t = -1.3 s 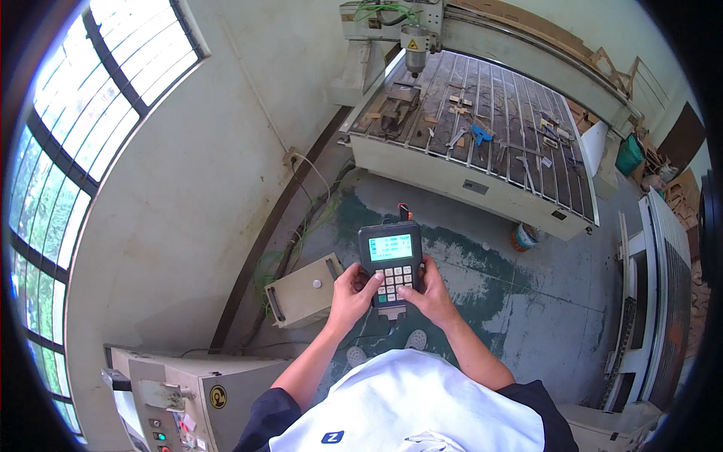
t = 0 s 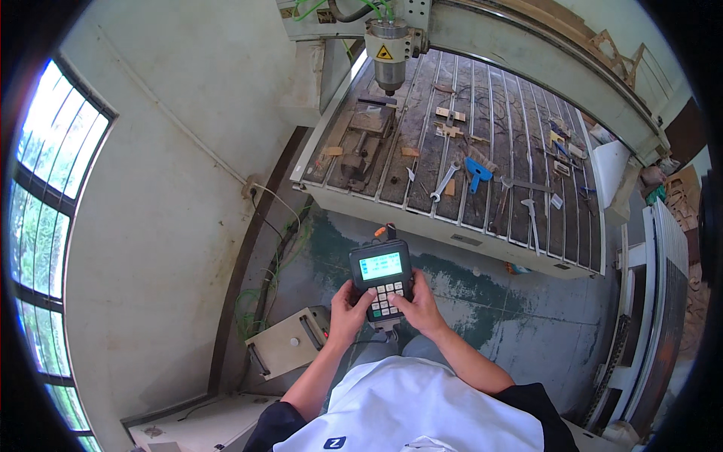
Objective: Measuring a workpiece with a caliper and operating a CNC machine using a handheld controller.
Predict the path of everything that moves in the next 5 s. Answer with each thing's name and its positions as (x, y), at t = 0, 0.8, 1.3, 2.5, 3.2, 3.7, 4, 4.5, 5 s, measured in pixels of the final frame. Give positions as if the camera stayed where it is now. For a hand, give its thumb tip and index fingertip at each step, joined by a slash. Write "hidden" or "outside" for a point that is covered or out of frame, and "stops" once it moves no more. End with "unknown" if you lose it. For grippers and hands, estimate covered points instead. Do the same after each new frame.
black handheld CNC controller with keypad: (383, 281) (359, 278) (359, 285) (366, 289) stops
left hand: (373, 291)/(368, 289) (354, 281)/(343, 284) (357, 291)/(348, 292) (365, 296)/(356, 298) stops
right hand: (392, 295)/(402, 273) (366, 283)/(372, 274) (367, 285)/(374, 277) (373, 290)/(380, 283) stops

